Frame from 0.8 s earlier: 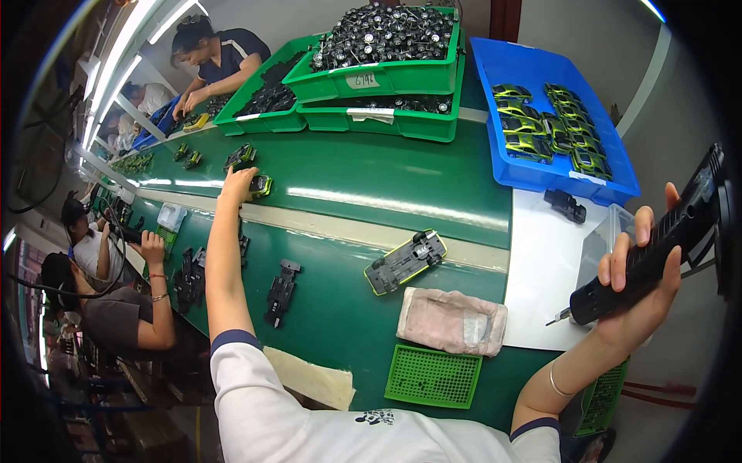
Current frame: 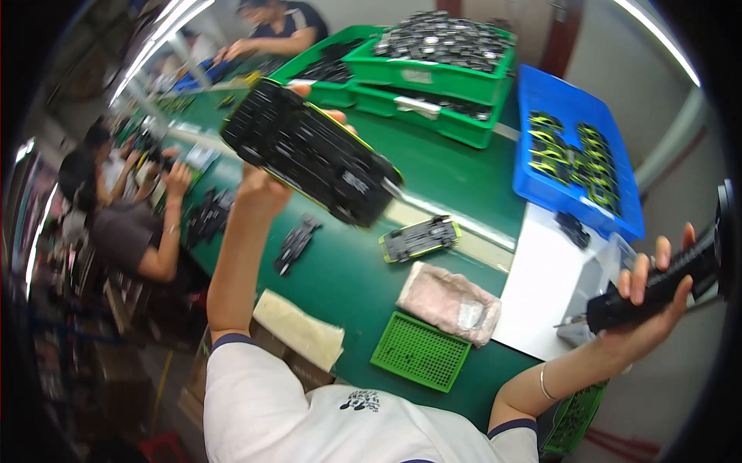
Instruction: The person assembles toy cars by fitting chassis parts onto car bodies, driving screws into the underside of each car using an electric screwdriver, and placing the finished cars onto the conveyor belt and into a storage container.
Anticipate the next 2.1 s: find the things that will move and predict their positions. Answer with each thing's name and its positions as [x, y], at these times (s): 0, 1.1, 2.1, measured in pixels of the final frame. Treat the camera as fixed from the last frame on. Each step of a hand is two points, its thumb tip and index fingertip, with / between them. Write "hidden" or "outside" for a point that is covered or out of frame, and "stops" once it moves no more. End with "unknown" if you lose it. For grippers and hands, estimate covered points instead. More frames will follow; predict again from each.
black electric screwdriver: [661, 286] [644, 291] [530, 358]
yellow-green toy car with gray chassis: [420, 240] [420, 240] [449, 296]
left hand: [269, 187]/[301, 90] [220, 269]/[210, 270] [430, 308]/[442, 287]
right hand: [687, 281]/[682, 224] [694, 313]/[668, 219] [523, 413]/[539, 308]

